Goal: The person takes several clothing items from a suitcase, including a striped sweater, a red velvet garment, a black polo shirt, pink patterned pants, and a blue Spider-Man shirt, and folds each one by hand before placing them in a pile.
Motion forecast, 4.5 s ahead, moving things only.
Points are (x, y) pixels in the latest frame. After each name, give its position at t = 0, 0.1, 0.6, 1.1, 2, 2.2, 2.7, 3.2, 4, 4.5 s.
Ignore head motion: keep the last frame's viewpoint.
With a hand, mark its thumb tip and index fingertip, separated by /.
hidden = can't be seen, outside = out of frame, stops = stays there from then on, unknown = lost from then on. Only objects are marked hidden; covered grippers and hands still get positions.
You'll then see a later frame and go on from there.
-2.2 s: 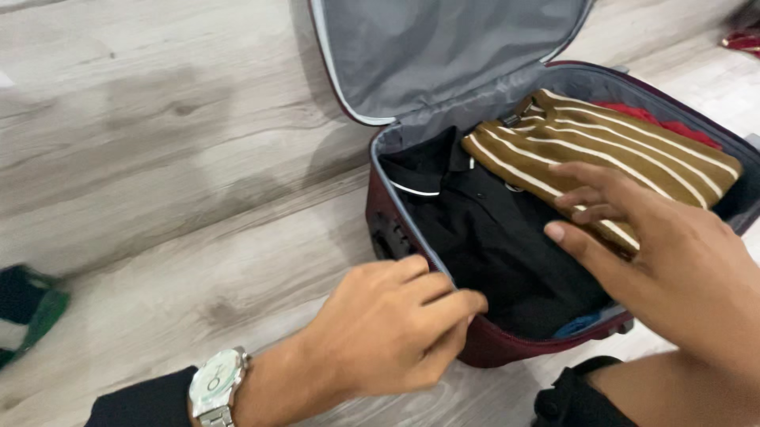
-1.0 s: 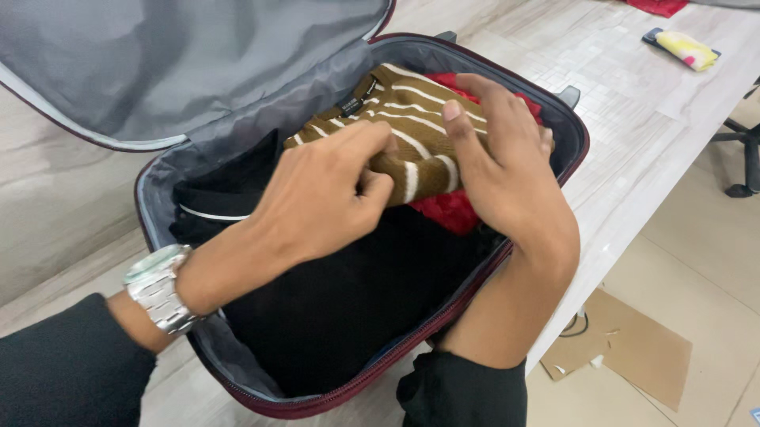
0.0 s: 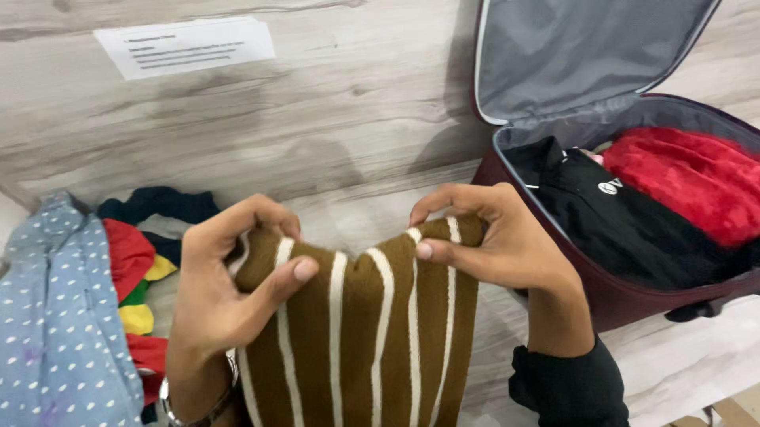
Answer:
brown sweater with white stripes: (356, 332) (326, 322) (327, 253) (329, 292) (329, 295) (320, 246) (338, 324) (306, 295) (356, 296) (355, 297)
left hand: (314, 261)/(290, 240) (296, 253)/(265, 224) (279, 246)/(269, 206) (274, 227)/(262, 184) (277, 231)/(268, 195) (275, 229)/(268, 191) (287, 236)/(281, 206) (246, 258)/(261, 233) (324, 232)/(318, 216) (326, 235)/(301, 209)
right hand: (422, 242)/(420, 214) (389, 227)/(387, 205) (396, 195)/(394, 172) (387, 177)/(389, 158) (397, 179)/(398, 162) (394, 184)/(393, 163) (395, 183)/(394, 175) (430, 158)/(403, 179) (351, 231)/(359, 207) (355, 234)/(378, 213)

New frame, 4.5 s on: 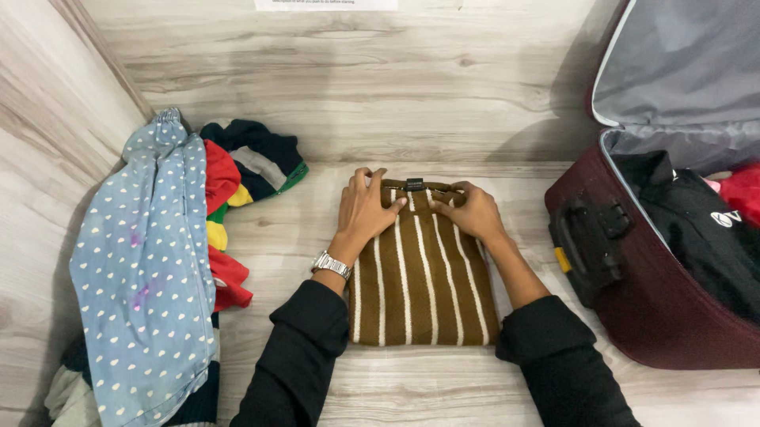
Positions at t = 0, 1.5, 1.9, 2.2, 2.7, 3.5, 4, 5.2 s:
brown sweater with white stripes: (419, 267) (430, 264) (426, 262) (435, 300) (440, 200) (400, 299) stops
left hand: (404, 201)/(383, 171) (372, 227)/(348, 210) (413, 202)/(403, 199) (326, 293)/(326, 271) (334, 167)/(321, 154) (321, 140)/(311, 102) (382, 206)/(367, 177) (395, 214)/(388, 187)
right hand: (430, 207)/(455, 191) (468, 211)/(475, 190) (478, 217)/(472, 198) (560, 338)/(509, 306) (519, 161)/(512, 160) (486, 138)/(493, 119) (407, 201)/(425, 175) (401, 208)/(414, 180)

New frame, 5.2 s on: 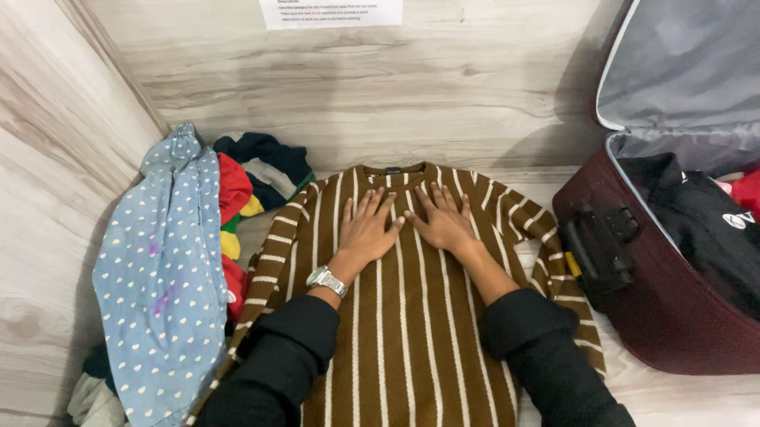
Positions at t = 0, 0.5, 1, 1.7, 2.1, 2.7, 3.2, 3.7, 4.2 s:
left hand: (402, 220)/(394, 194) (401, 226)/(390, 198) (379, 214)/(364, 189) (398, 253)/(393, 225) (371, 261)/(369, 224) (382, 256)/(370, 218) (407, 280)/(399, 244) (440, 266)/(438, 226) (448, 256)/(444, 225)
right hand: (407, 214)/(420, 186) (405, 223)/(410, 198) (425, 215)/(437, 189) (422, 274)/(413, 235) (472, 258)/(459, 221) (464, 229)/(461, 204) (460, 228)/(462, 205) (466, 264)/(468, 212) (513, 322)/(505, 313)

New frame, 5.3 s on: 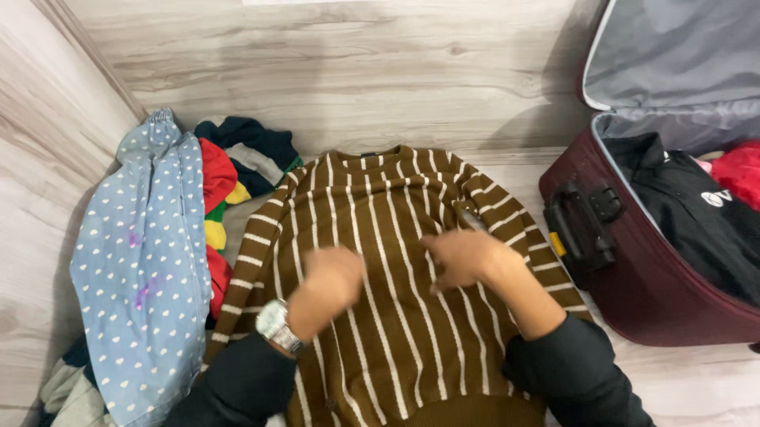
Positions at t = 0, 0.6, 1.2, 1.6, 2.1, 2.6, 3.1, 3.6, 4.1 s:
brown sweater with white stripes: (392, 285) (392, 285) (406, 285) (415, 295) (414, 287) (413, 273) (413, 272) (401, 253) (407, 255)
left hand: (348, 295)/(345, 279) (325, 223)/(302, 191) (359, 213)/(333, 180) (418, 168)/(406, 154) (387, 150)/(383, 141) (382, 137)/(367, 119) (369, 156)/(361, 156) (325, 140)/(317, 135) (319, 150)/(296, 144)
right hand: (438, 292)/(427, 245) (462, 196)/(471, 168) (452, 177)/(464, 162) (434, 167)/(417, 155) (417, 179)/(434, 140) (421, 211)/(403, 232) (408, 243)/(401, 223) (443, 239)/(419, 256) (427, 277)/(413, 220)

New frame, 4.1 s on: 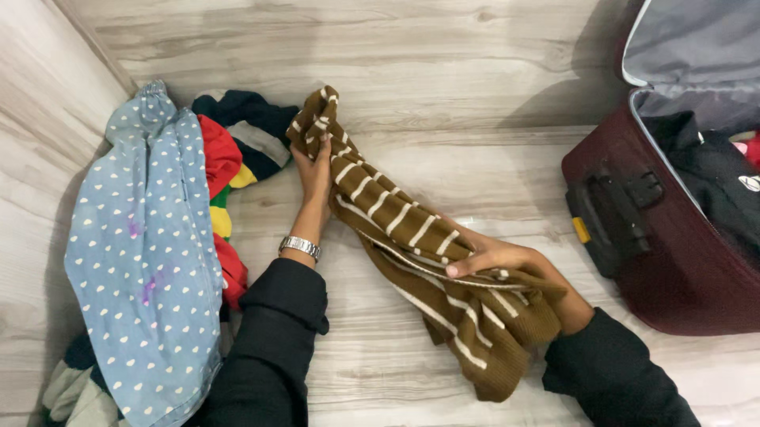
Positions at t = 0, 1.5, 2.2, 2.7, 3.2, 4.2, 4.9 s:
brown sweater with white stripes: (422, 251) (406, 267) (324, 303) (121, 253) (133, 240) stops
left hand: (326, 137)/(300, 130) (376, 176)/(356, 121) (305, 112)/(337, 47) (173, 116)/(148, 63) (184, 137)/(144, 87) (330, 258)/(318, 244) outside
right hand: (449, 279)/(429, 214) (390, 284)/(410, 211) (310, 311)/(305, 250) (142, 251)/(181, 167) (197, 146)/(210, 116) (430, 246)/(415, 206) outside

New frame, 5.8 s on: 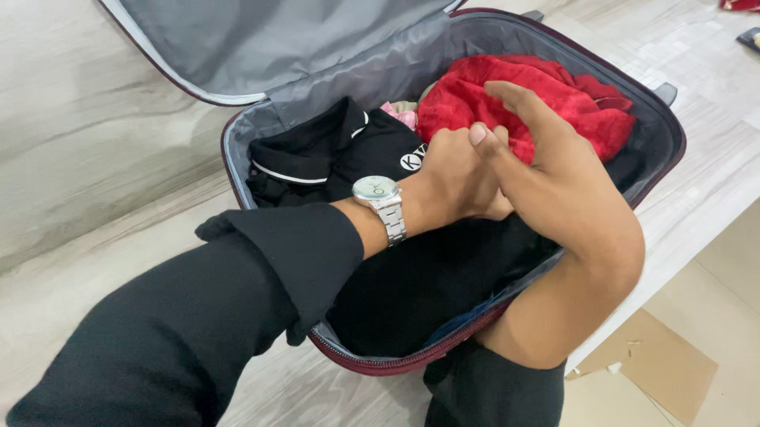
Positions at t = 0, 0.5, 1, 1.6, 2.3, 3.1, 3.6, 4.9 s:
red velvet garment with gold trim: (522, 113) (388, 52) outside outside outside outside outside (117, 354)
left hand: (516, 189)/(491, 143) (236, 30)/outside outside outside outside outside outside (76, 360)/(28, 270)
right hand: (475, 134)/(493, 87) (429, 168)/outside (41, 419)/outside outside (1, 344)/(7, 248) outside outside (100, 230)/(131, 196)

